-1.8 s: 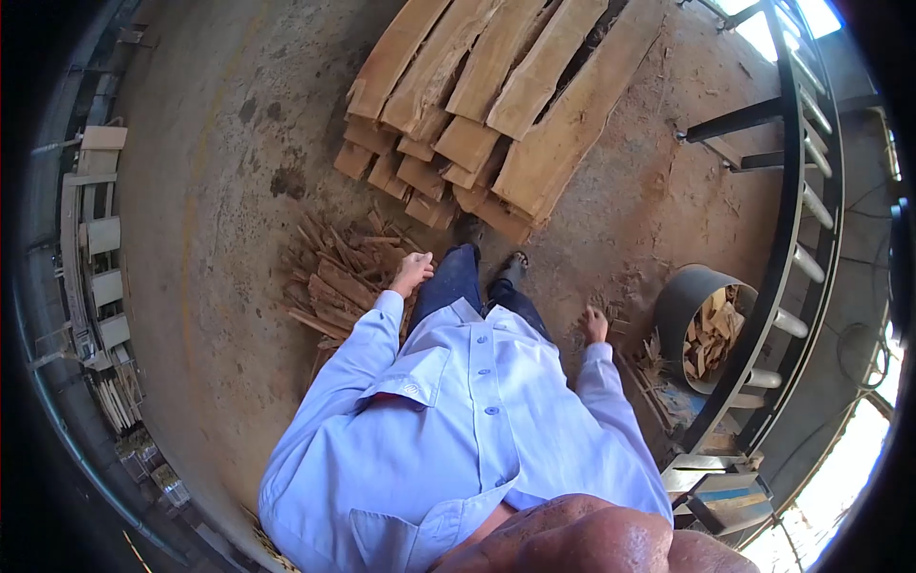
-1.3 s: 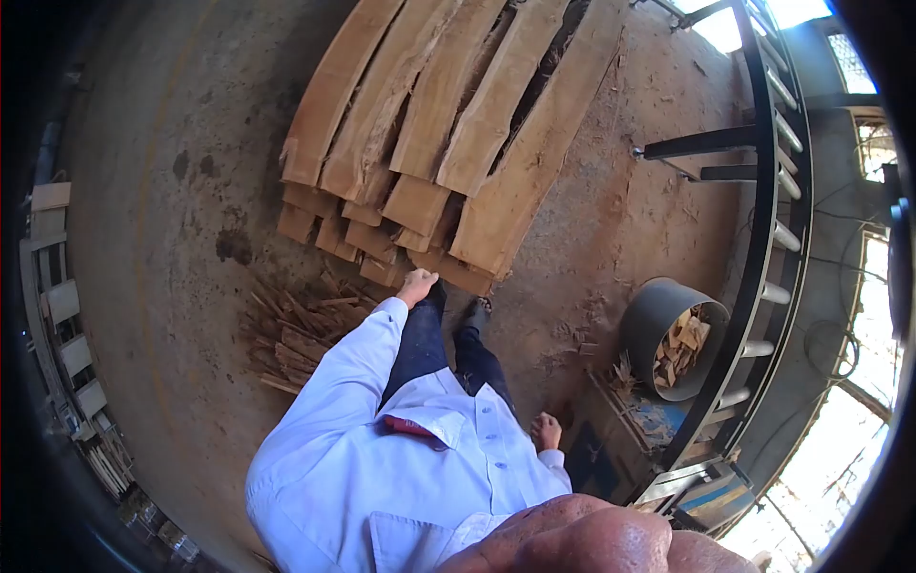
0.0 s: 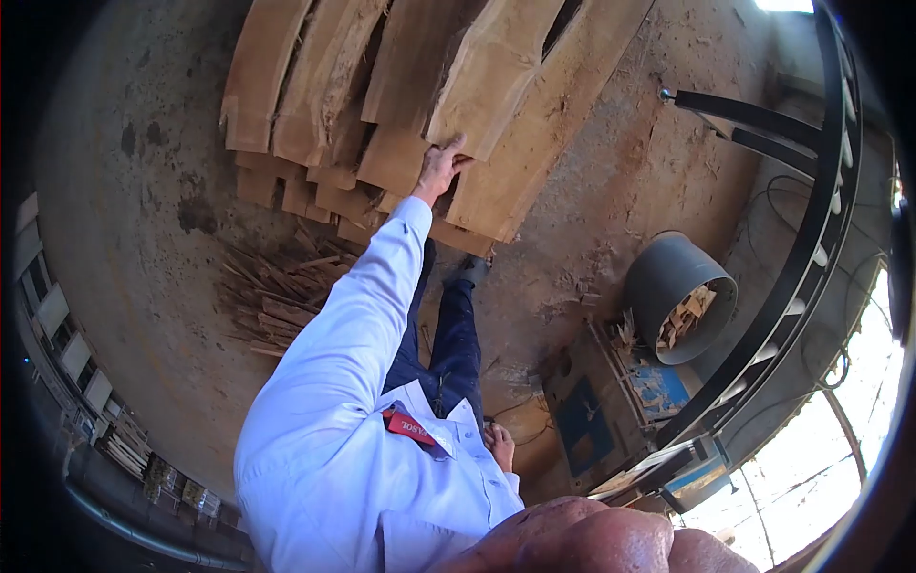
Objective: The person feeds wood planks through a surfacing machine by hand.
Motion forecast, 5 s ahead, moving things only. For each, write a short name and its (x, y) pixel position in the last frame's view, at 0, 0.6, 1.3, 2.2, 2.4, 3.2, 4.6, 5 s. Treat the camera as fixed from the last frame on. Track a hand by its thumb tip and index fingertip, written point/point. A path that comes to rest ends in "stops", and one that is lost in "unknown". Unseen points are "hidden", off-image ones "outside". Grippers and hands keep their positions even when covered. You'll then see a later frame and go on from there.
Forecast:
long rough-edged wood plank: (498, 50) (513, 39) (668, 321) (633, 380) (626, 373) (661, 304) (703, 449) (691, 444)
left hand: (461, 138)/(460, 135) (390, 301)/(400, 287) (478, 493)/(488, 485) (580, 399)/(572, 388) (589, 378)/(583, 367) (626, 307)/(618, 291) (658, 463)/(659, 452) (683, 448)/(675, 437)
right hand: (497, 426)/(491, 424) (487, 376)/(486, 365) (500, 481)/(500, 465) (533, 523)/(538, 512) (531, 516)/(531, 505) (546, 511)/(532, 501) (546, 534)/(535, 524) (558, 521)/(558, 511)

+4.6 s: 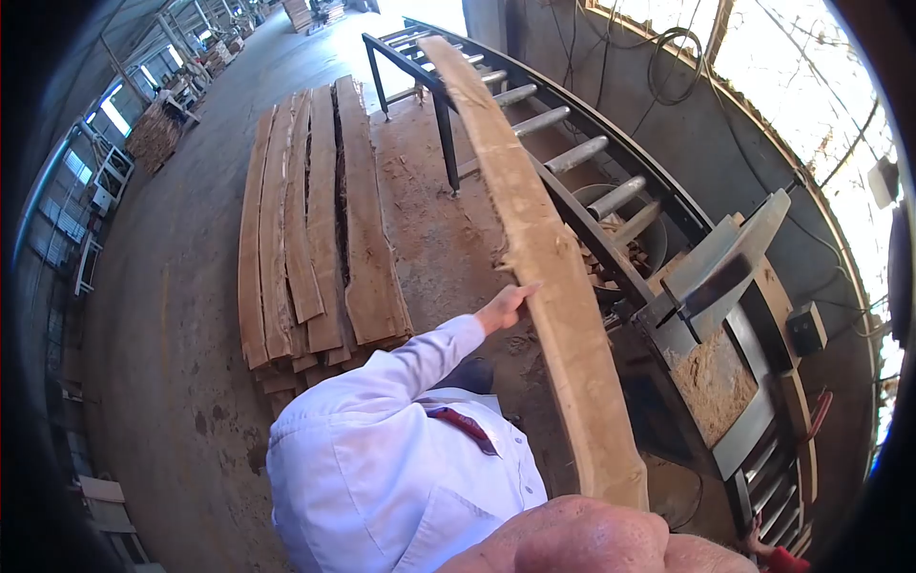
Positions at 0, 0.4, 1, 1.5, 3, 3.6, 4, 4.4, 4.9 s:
long rough-edged wood plank: (528, 222) (559, 245) (602, 239) (640, 206) (617, 191) stops
thin wood strip: hidden hidden hidden hidden (732, 394) (651, 365) (612, 326) hidden hidden
left hand: (537, 286)/(544, 286) (556, 253)/(558, 266) (575, 205)/(575, 207) (632, 201)/(629, 210) (647, 216)/(636, 225) (652, 271)/(648, 281) (594, 308)/(590, 313) (570, 257)/(565, 264) (618, 209)/(612, 219)
right hand: (658, 535)/(641, 539) (676, 509)/(674, 500) (745, 436)/(719, 420) (786, 379)/(770, 387) (735, 433)/(727, 434) (679, 399)/(671, 401) (669, 359)/(658, 364) (732, 395)/(728, 393) (753, 404)/(759, 418)

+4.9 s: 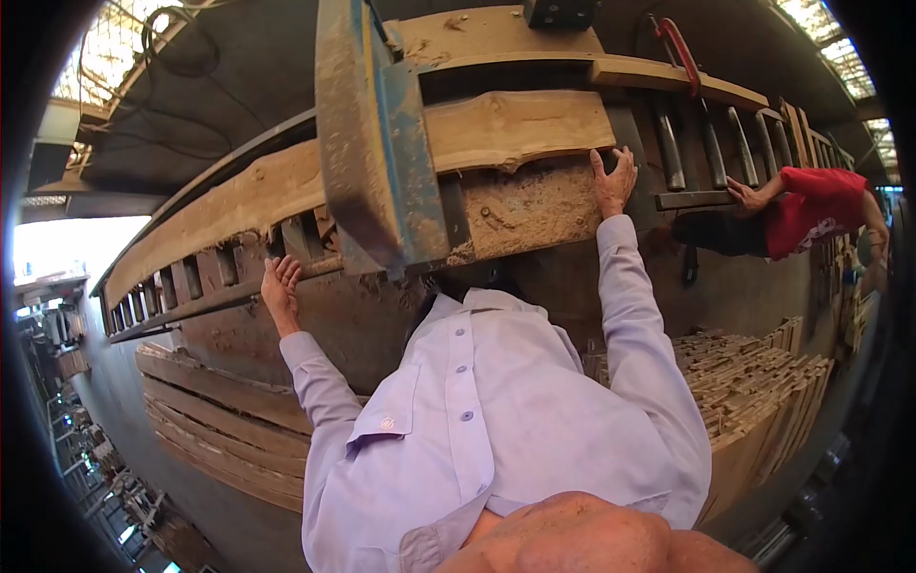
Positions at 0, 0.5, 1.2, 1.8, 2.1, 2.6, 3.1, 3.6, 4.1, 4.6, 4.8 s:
long rough-edged wood plank: (275, 188) (246, 201) (268, 190) (269, 187) (268, 185) (257, 193) (270, 187) (269, 187) (259, 188) (234, 204) (229, 207)
short cut wood board: hidden hidden hidden hidden hidden hidden hidden hidden (550, 146) (683, 143) (684, 146)
left hand: (266, 261)/(279, 258) (276, 222)/(278, 220) (276, 212)/(286, 209) (278, 211)/(288, 206) (283, 211)/(292, 209) (275, 210)/(288, 206) (275, 210)/(287, 208) (277, 210)/(287, 208) (277, 208)/(288, 209) (282, 211)/(291, 213) (266, 227)/(282, 226)
right hand: (592, 155)/(617, 149) (597, 145)/(618, 137) (589, 132)/(612, 125) (592, 133)/(614, 125) (591, 133)/(608, 125) (588, 133)/(608, 124) (604, 148)/(610, 147) (514, 139)/(507, 143) (560, 171)/(557, 171) (690, 165)/(695, 162) (651, 163)/(663, 158)

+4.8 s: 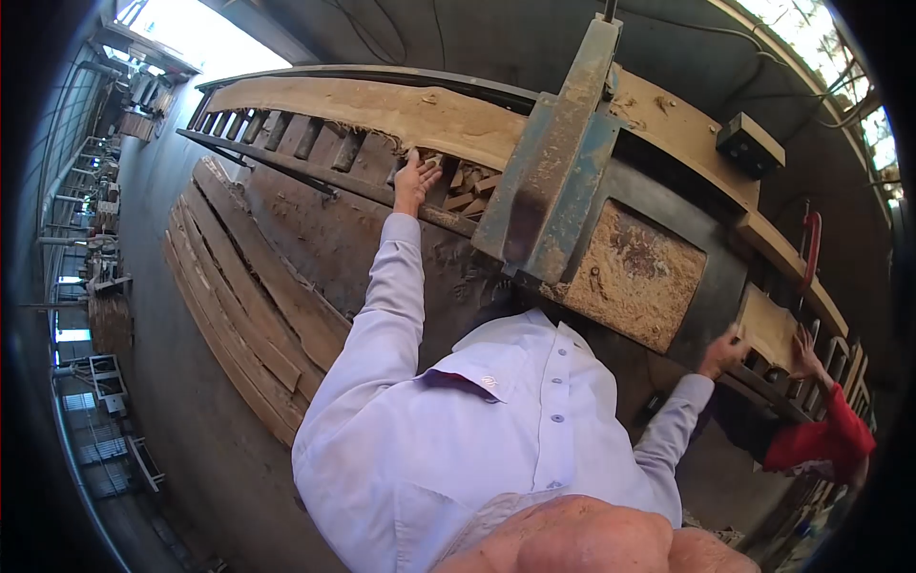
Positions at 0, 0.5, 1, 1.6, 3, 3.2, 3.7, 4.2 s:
long rough-edged wood plank: (379, 109) (399, 110) (467, 117) (448, 116) (526, 132) (512, 121) (493, 112) (460, 112)
left hand: (413, 151)/(423, 159) (399, 147)/(416, 153) (469, 174)/(480, 184) (434, 136)/(442, 137) (479, 149)/(493, 155) (474, 157)/(488, 163) (448, 135)/(456, 146) (449, 136)/(457, 147)
right hand: (737, 324)/(747, 326) (695, 302)/(712, 299) (699, 294)/(717, 292) (701, 294)/(720, 294) (715, 280)/(728, 281) (714, 277)/(729, 280) stops

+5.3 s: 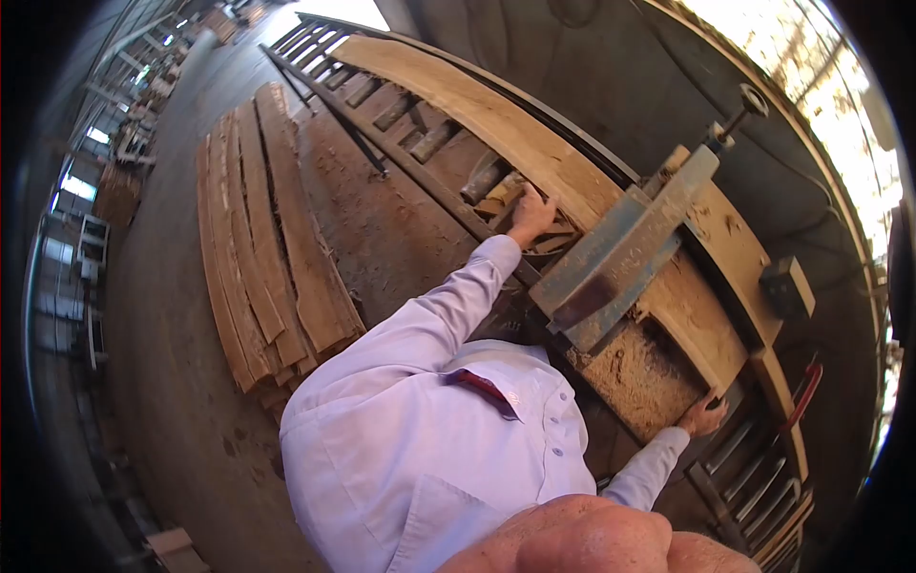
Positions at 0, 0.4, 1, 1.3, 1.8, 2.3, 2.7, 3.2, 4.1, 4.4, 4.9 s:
long rough-edged wood plank: (522, 143) (502, 132) (526, 137) (522, 139) (509, 132) (538, 182) stops
short cut wood board: hidden hidden hidden hidden (686, 308) (689, 321) (654, 349) (643, 354) (574, 367) (549, 372) (537, 370)
left hand: (554, 197)/(530, 189) (554, 194)/(537, 194) (523, 149)/(508, 146) (565, 201)/(562, 215) (528, 171)/(526, 177) (532, 306)/(531, 310) (610, 405)/(600, 409) (599, 412)/(594, 412) (514, 390)/(516, 392) (497, 394)/(500, 395) (489, 391)/(489, 394)
right hand: (715, 389)/(726, 398) (715, 388)/(726, 399) (717, 390)/(725, 398) (716, 389)/(724, 397) (716, 393)/(723, 395) (705, 401)/(712, 403) (626, 432)/(627, 434) (635, 414)/(657, 407) (554, 411)/(575, 401) (541, 408)/(560, 399) (534, 408)/(550, 397)

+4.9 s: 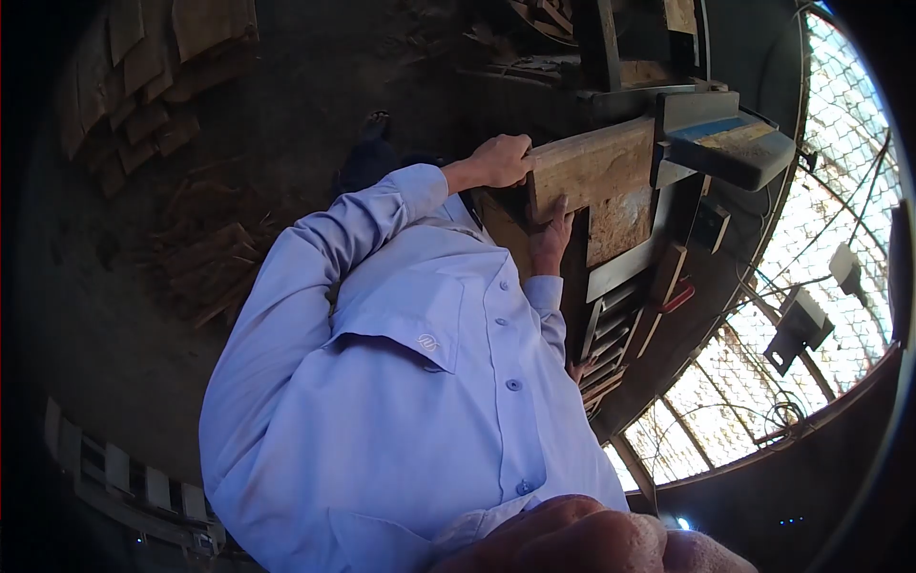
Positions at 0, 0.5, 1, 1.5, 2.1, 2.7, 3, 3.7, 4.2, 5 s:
short cut wood board: (598, 165) (607, 178) (631, 192) (634, 190) (648, 204) (653, 195) (652, 131) (647, 264) (640, 316) (643, 333)
left hand: (534, 161)/(521, 162) (538, 161)/(528, 162) (546, 163)/(535, 160) (547, 164)/(533, 157) (564, 169)/(550, 153) (566, 148)/(555, 142) (584, 93)/(570, 94) (574, 233)/(562, 221) (565, 203)/(553, 193) (644, 40)/(627, 38)
right hand: (568, 200)/(567, 191) (568, 202)/(559, 190) (571, 203)/(558, 191) (575, 204)/(563, 193) (575, 207)/(578, 206) (567, 196)/(559, 195) (574, 139)/(570, 143) (596, 260)/(580, 251) (613, 315)/(599, 304) (638, 267)/(642, 274)

